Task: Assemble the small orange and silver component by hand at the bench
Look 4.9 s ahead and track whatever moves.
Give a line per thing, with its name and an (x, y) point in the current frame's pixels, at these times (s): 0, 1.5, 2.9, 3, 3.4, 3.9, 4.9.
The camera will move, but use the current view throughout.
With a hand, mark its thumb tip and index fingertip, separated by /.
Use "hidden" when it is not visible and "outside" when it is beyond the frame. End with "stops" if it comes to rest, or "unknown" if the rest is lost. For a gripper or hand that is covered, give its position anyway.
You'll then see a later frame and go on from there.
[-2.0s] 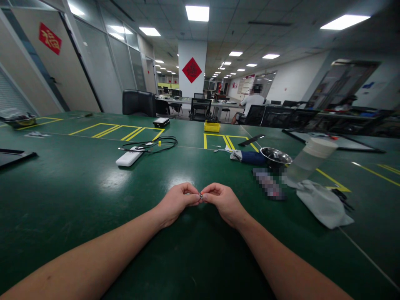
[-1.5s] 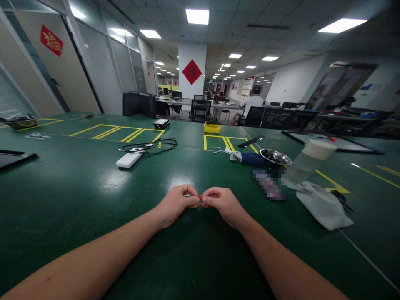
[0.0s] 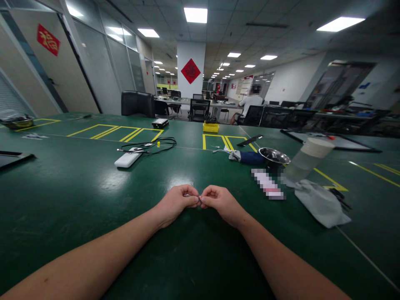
left hand: (200, 200)/(199, 198) (199, 197)/(202, 191) stops

